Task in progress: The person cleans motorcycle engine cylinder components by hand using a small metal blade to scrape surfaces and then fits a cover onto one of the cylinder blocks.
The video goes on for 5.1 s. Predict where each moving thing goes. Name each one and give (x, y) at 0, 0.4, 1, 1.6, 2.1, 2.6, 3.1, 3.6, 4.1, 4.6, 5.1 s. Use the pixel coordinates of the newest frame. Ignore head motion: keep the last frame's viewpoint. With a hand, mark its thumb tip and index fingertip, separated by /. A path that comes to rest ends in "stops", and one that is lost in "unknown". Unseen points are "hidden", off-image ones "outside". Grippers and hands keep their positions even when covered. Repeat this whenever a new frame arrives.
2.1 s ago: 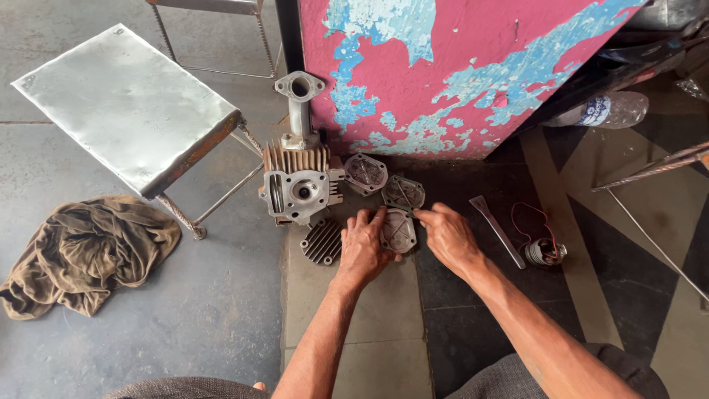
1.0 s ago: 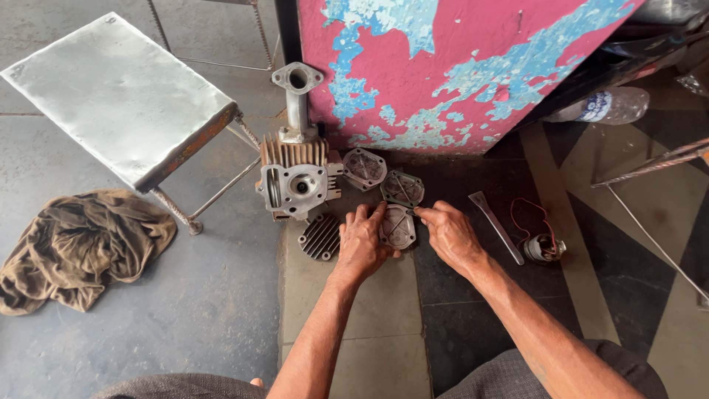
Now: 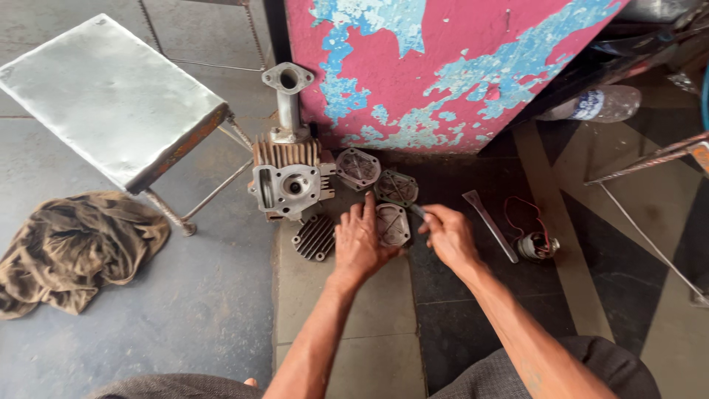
small metal blade: (418, 212) (425, 233) (429, 215) (421, 199) (417, 212) (418, 214) (417, 216) (434, 222) (426, 227) stops
left hand: (400, 254)/(366, 193) (393, 253)/(375, 198) (391, 254)/(378, 197) (390, 253)/(378, 197) (392, 253)/(378, 195) (392, 253)/(379, 196) (391, 253)/(378, 197) (388, 256)/(382, 196) (390, 255)/(379, 201) stops
right hand: (427, 216)/(420, 210) (433, 239)/(426, 229) (429, 222)/(422, 220) (416, 211)/(418, 210) (413, 223)/(418, 222) (412, 226)/(416, 224) (409, 229)/(412, 231) (425, 229)/(429, 228) (414, 235)/(420, 237) stops

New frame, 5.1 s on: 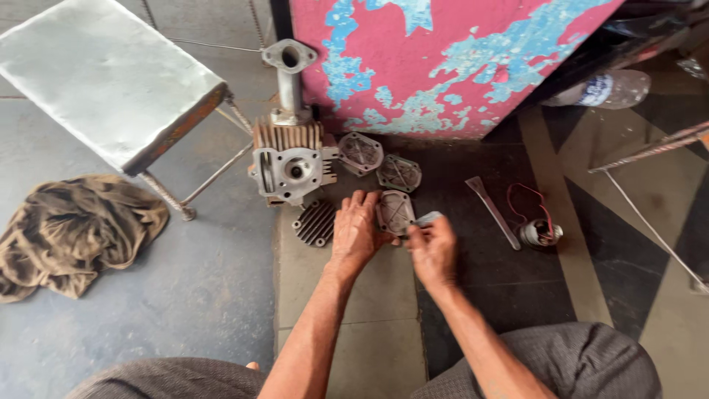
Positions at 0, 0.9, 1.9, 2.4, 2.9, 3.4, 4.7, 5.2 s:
small metal blade: (425, 221) (440, 216) (433, 217) (433, 217) (429, 219) stops
right hand: (410, 227)/(419, 230) (430, 222)/(434, 223) (418, 227)/(422, 226) (419, 227)/(425, 228) (416, 230)/(421, 230) (407, 225)/(414, 224) stops

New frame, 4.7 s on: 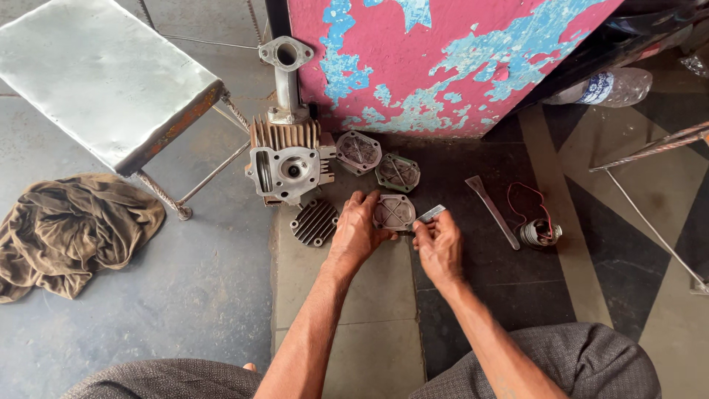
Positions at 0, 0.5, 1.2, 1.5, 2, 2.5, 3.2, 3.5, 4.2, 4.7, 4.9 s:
small metal blade: (430, 214) (426, 215) (431, 212) (429, 212) (431, 211) (432, 211) (436, 210) (432, 210) (429, 207) (425, 203) (433, 199)
right hand: (415, 222)/(421, 224) (411, 224)/(418, 227) (413, 220)/(421, 225) (413, 220)/(420, 219) (415, 220)/(420, 219) (417, 219)/(425, 222) (424, 217)/(429, 219) (419, 216)/(425, 220) (416, 215)/(421, 220) (412, 214)/(417, 217) (418, 208)/(425, 210)

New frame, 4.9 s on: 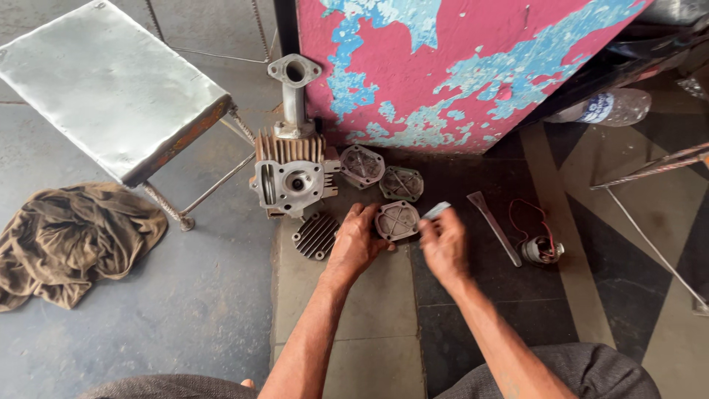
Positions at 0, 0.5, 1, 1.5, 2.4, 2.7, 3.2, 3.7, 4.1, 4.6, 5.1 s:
right hand: (420, 221)/(427, 223) (416, 223)/(422, 225) (418, 222)/(426, 223) (418, 222)/(427, 223) (419, 222)/(427, 224) (437, 215)/(440, 218) (428, 214)/(434, 217) stops

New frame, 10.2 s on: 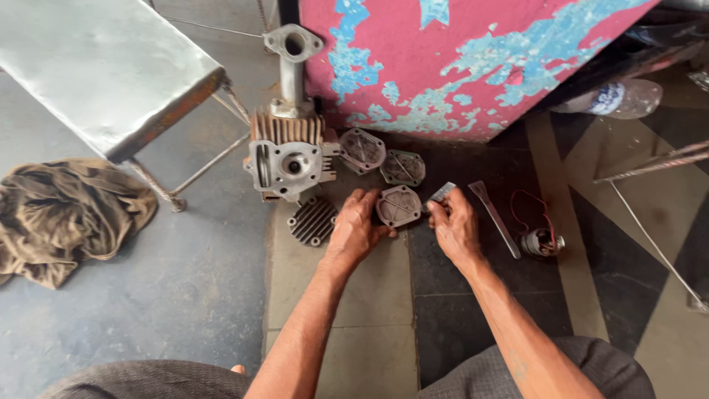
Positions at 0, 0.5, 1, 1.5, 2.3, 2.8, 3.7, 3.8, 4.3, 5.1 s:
small metal blade: (441, 194) (440, 193) (430, 194) (435, 197) (430, 205) (425, 206) (456, 228) (446, 226) (441, 230) (415, 218)
left hand: (393, 236)/(379, 191) (392, 235)/(379, 190) (392, 236)/(379, 189) (392, 235)/(378, 189) (389, 229)/(380, 186) (390, 230)/(379, 185) (420, 242)/(382, 191) (414, 239)/(382, 193) (392, 237)/(380, 178) (398, 233)/(372, 181)
right hand: (430, 202)/(435, 204) (429, 202)/(435, 205) (422, 205)/(429, 207) (425, 208)/(429, 210) (414, 213)/(420, 214) (406, 214)/(411, 215) (450, 226)/(463, 219) (445, 229)/(455, 232) (444, 236)/(441, 228) (417, 222)/(418, 213)

